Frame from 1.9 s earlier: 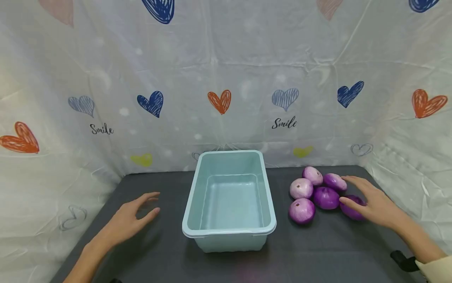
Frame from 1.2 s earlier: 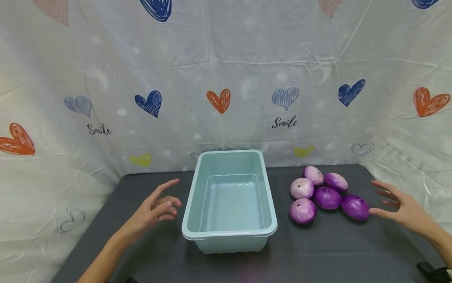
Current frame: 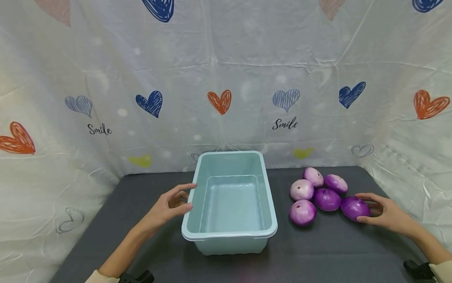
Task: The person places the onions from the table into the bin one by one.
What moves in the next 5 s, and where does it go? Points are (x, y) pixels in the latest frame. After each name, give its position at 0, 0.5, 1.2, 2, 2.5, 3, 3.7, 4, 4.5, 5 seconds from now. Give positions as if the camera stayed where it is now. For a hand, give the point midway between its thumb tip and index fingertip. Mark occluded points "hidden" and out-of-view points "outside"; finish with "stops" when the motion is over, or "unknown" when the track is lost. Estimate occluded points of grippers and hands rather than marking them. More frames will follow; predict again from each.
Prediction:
purple onion: (355, 209) (360, 197) (334, 180) (302, 169) (284, 166) (267, 167) (233, 225) stops
right hand: (338, 205) (343, 193) (321, 179) (290, 167) (272, 165) (255, 165) (254, 167) (270, 166) (299, 171) (317, 182)

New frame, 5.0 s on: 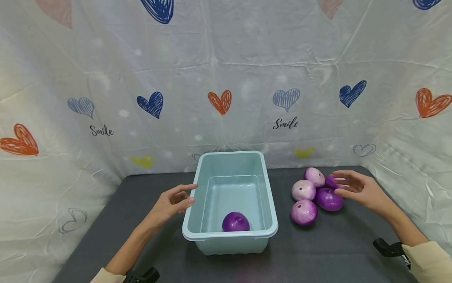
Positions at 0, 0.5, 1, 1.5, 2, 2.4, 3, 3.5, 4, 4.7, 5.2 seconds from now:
purple onion: (330, 200) (330, 200) (330, 200) (328, 200) (329, 200) (334, 195) (326, 183) (315, 176) (300, 170) (279, 166) (261, 167)
right hand: (318, 182) (320, 192) (316, 194) (311, 197) (313, 196) (319, 191) (315, 179) (304, 172) (291, 166) (271, 163) (254, 163)

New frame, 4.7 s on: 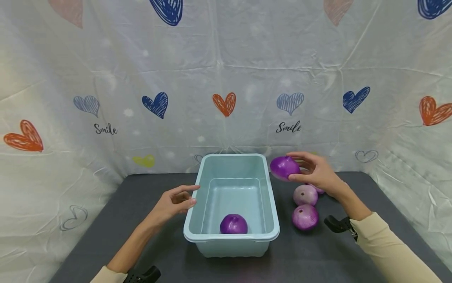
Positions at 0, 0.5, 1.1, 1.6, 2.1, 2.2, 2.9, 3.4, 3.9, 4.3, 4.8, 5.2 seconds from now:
purple onion: (285, 168) (268, 169) (246, 209) stops
right hand: (274, 165) (257, 166) (251, 168) (267, 168) (287, 171) (291, 172) (319, 177) (331, 181) (329, 182) (322, 182) stops

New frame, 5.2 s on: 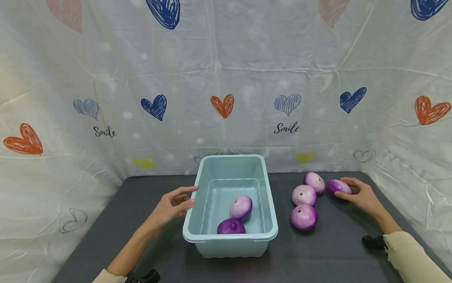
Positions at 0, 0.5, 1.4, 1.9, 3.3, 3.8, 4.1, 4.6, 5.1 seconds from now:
purple onion: (340, 189) (345, 188) (334, 185) (323, 183) (286, 168) (267, 166) (257, 167) (245, 228) (245, 228)
right hand: (322, 184) (328, 183) (318, 181) (308, 178) (273, 165) (255, 163) (245, 165) (249, 166) (270, 168)

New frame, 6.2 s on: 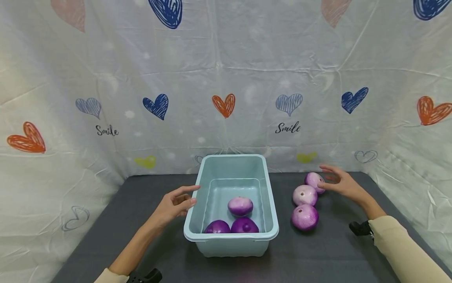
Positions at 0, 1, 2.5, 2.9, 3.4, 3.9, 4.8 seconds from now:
pale purple onion: (315, 182) (316, 182) (318, 177) (311, 177) (293, 171) (272, 169) (243, 194)
right hand: (304, 173) (298, 177) (305, 173) (298, 172) (280, 168) (259, 164) (242, 158)

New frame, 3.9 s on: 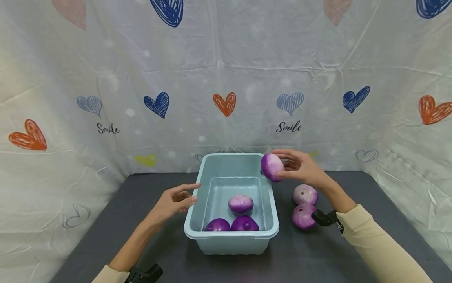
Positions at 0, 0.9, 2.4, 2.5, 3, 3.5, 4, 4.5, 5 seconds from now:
pale purple onion: (273, 167) (244, 193) stops
pale purple onion: (305, 195) (305, 195) (305, 195) (305, 195) (304, 194) (305, 193) (308, 189) (310, 187) (303, 181)
right hand: (260, 163) (243, 157) (292, 185) (293, 185) (291, 190) (292, 189) (297, 186) (298, 183) (292, 178)

